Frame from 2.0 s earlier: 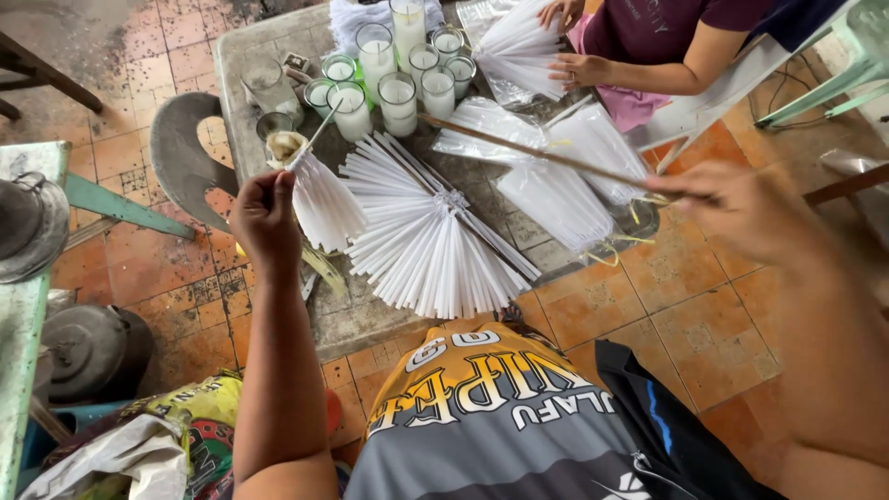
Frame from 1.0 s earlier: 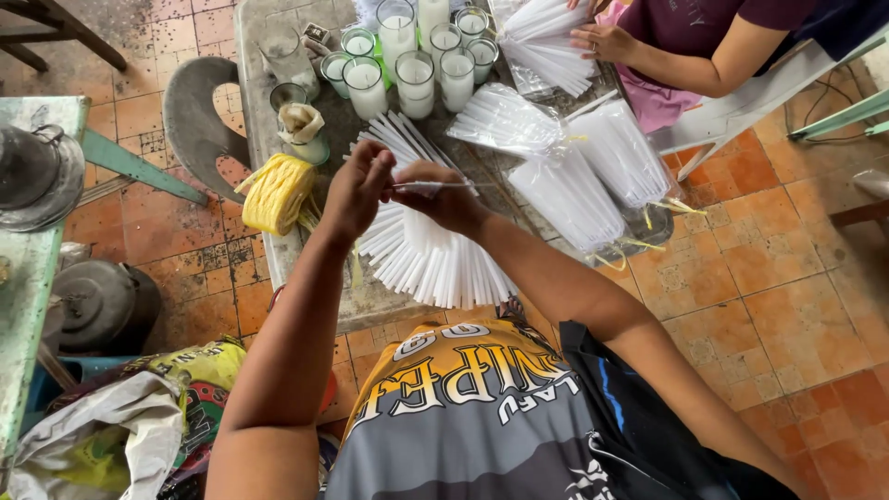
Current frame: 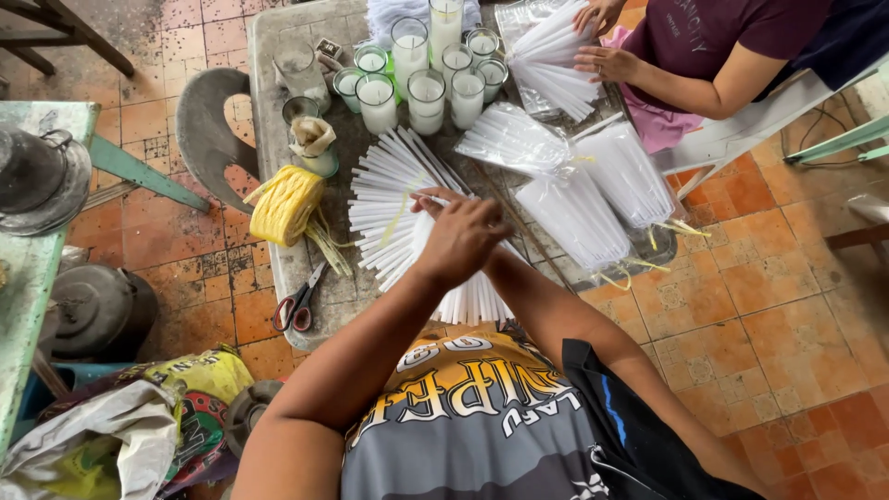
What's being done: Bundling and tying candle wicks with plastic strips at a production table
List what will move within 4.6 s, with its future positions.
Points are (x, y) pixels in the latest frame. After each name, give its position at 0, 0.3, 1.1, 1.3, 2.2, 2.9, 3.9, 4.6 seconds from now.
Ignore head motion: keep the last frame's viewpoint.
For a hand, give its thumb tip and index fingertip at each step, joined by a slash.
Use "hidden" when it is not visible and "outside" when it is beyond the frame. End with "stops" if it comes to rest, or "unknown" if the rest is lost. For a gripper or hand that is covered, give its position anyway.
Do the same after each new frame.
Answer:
bundle of thin white candles: (428, 239) (435, 242) (434, 243) (433, 242) (436, 235) (436, 232) (448, 234) (449, 233)
thin metal threading needle: hidden hidden hidden (355, 276) (370, 295) hidden hidden hidden
yellow plastic tying strip: (394, 219) (389, 168) (450, 199) (453, 201) (459, 165) (430, 157) (427, 173) (453, 176)
left hand: (505, 234)/(510, 235) (560, 259)/(576, 265) (387, 305)/(390, 307) (379, 308)/(385, 310) (447, 182)/(444, 177) (438, 156)/(433, 147) (440, 173)/(429, 162) (453, 172)/(449, 163)
right hand: (419, 192)/(413, 182) (411, 192)/(409, 167) (420, 187)/(409, 177) (422, 188)/(411, 180) (441, 157)/(424, 175) (424, 182)/(422, 172) (417, 183)/(418, 177) (439, 158)/(450, 153)

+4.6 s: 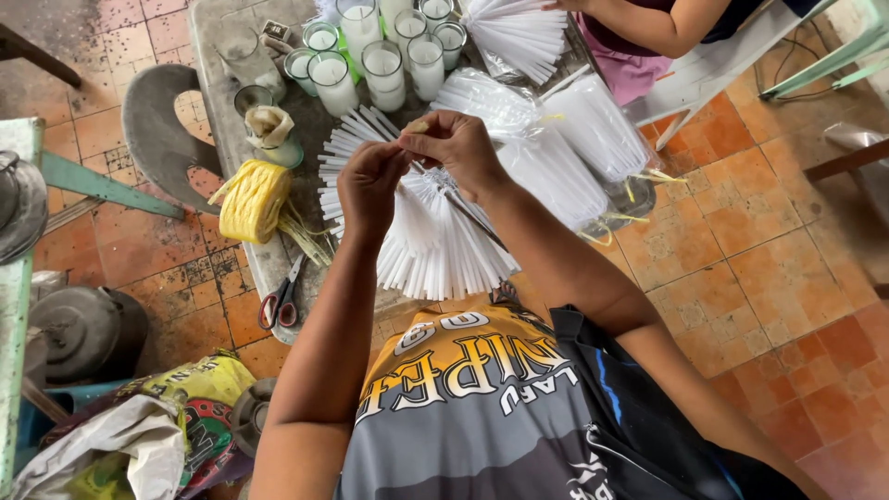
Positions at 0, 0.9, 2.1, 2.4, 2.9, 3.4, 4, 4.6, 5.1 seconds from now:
bundle of thin white candles: (415, 215) (401, 213) (407, 213) (411, 215) (408, 214) (404, 216) (405, 218) (406, 214) (449, 177)
yellow plastic tying strip: (411, 156) (415, 127) (410, 154) (412, 153) (411, 154) (393, 152) (400, 153) (399, 154) (474, 92)
left hand: (411, 151)/(406, 142) (414, 128)/(410, 136) (406, 147)/(402, 147) (414, 154)/(412, 149) (409, 160)/(408, 157) (393, 156)/(394, 153) (401, 159)/(398, 154) (405, 159)/(402, 161) (343, 202)/(345, 191)
right hand: (394, 139)/(405, 132) (404, 124)/(408, 114) (411, 155)/(411, 154) (414, 151)/(412, 153) (413, 151)/(407, 156) (400, 154)/(400, 148) (408, 142)/(409, 148) (406, 138)/(404, 148) (487, 58)/(480, 66)

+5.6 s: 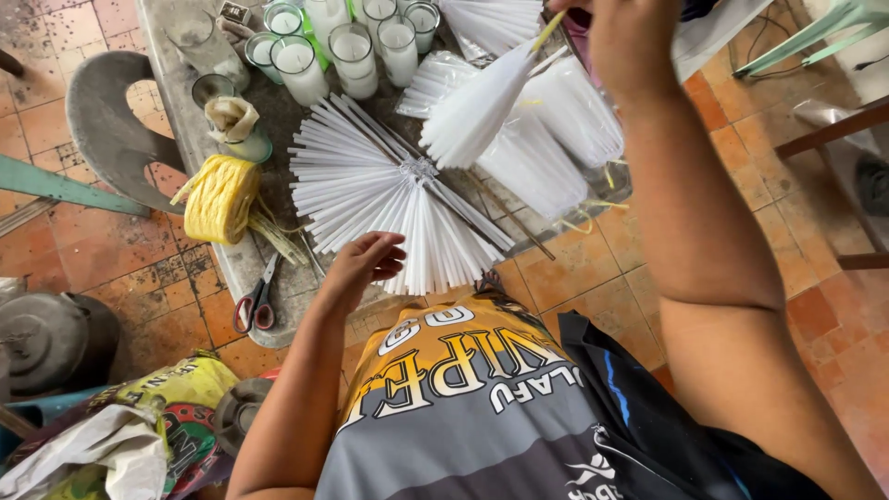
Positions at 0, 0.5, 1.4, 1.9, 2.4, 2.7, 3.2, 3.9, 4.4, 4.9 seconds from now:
bundle of thin white candles: (508, 116) (560, 74) (561, 118) (566, 114) (554, 125) (548, 127) (544, 127) (545, 118) stops
left hand: (391, 237)/(402, 240) (350, 245)/(359, 246) (369, 254)/(375, 255) (363, 264)/(370, 266) (383, 271)/(387, 272) (416, 263)/(419, 264) (444, 266)/(445, 267) (438, 268)/(439, 267) (450, 254)/(448, 258) (506, 105)/(496, 137)

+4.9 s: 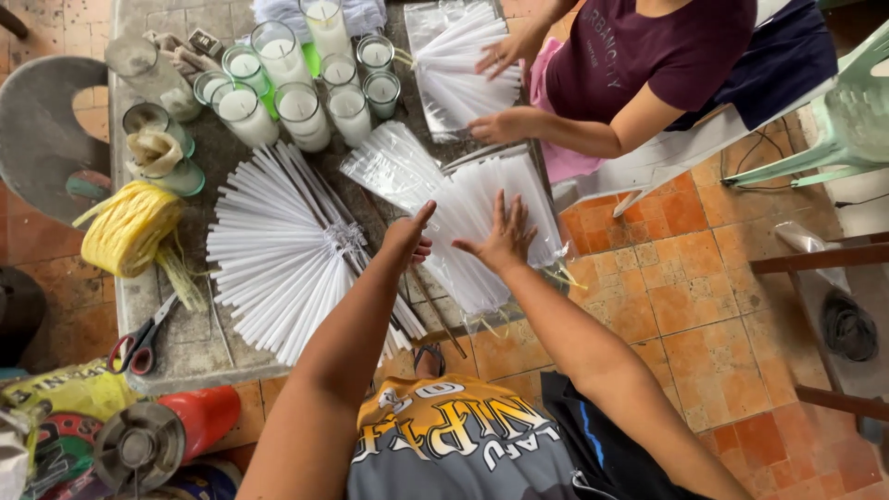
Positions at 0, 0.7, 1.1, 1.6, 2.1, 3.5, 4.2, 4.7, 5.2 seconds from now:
plastic-bagged bundle of white candles: (393, 165) (394, 161) (410, 155) (372, 183) stops
left hand: (432, 206)/(424, 230) (355, 130)/(356, 145) (387, 97)/(375, 101) (333, 187)/(327, 199) (436, 180)/(457, 173) (353, 213)/(362, 183) (213, 335)/(219, 325) (181, 320)/(185, 314) (212, 295)/(218, 290)
right hand: (449, 242)/(501, 189) (451, 241)/(498, 191) (452, 238)/(499, 191) (454, 239)/(499, 192) (453, 240)/(497, 192) (455, 239)/(492, 197) (415, 257)/(437, 216) (352, 340)/(347, 325) (437, 346)/(445, 340)

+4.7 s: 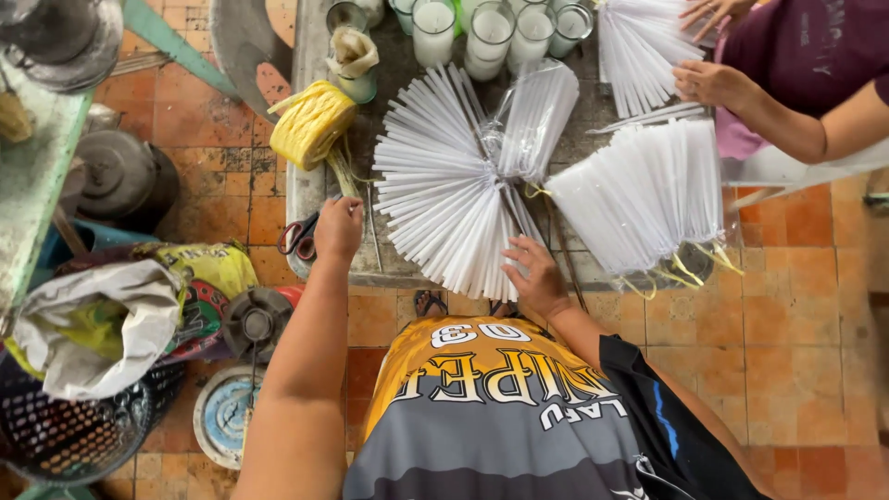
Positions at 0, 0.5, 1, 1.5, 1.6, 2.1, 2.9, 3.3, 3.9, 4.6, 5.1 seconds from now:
long wooden stick: (560, 243) (560, 243) (558, 244) (666, 297) (657, 192) outside (529, 35) stops
thin metal threading needle: (375, 233) (375, 233) (375, 233) (375, 233) (375, 233) (375, 233) (375, 233) (375, 233) (375, 233) (373, 208) (368, 243)
left hand: (359, 210)/(360, 205) (389, 193)/(391, 189) (386, 203)/(391, 199) (366, 206)/(372, 209) (364, 208)/(371, 210) (314, 257)/(321, 252) (357, 185)/(358, 180) (386, 167)/(382, 164) (450, 249)/(452, 243) (391, 243)/(385, 248) (372, 242)/(365, 254)
right hand: (507, 262)/(505, 247) (569, 289)/(578, 285) (578, 323)/(580, 308) (672, 413)/(666, 401) (657, 332)/(656, 321) (541, 82)/(543, 68) (517, 198)/(542, 167) (511, 253)/(522, 230) (457, 248)/(460, 246) (442, 274)/(446, 274) (429, 278)/(432, 277)

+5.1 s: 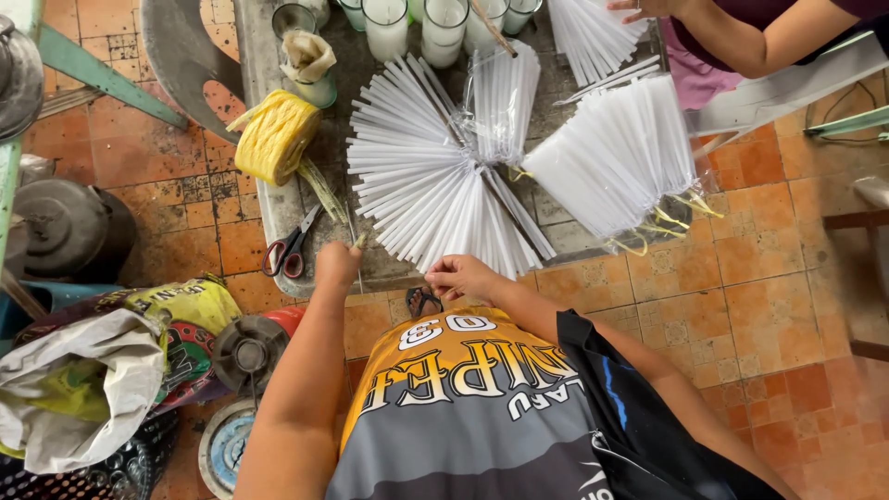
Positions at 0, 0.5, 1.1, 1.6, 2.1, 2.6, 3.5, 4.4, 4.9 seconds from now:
thin metal threading needle: (356, 253) (424, 235) (458, 215) (468, 210) (470, 203) hidden hidden hidden hidden
yellow plastic tying strip: (360, 243) (416, 242) hidden hidden (430, 247) (348, 233) (366, 88) (337, 163) hidden
left hand: (360, 250)/(354, 264) (424, 255)/(421, 263) (449, 252)/(441, 208) (445, 228)/(445, 230) (449, 205)/(447, 204) (331, 177)/(331, 164) (329, 118)/(307, 101) (336, 196)/(329, 189) (446, 177)/(449, 161)
right hand: (427, 277)/(429, 276) (427, 212)/(413, 218) (438, 230)/(442, 227) (464, 212)/(460, 215) (473, 213)/(463, 205) (449, 219)/(440, 203) (473, 185)/(468, 158) (476, 229)/(478, 201) (660, 245)/(665, 245)

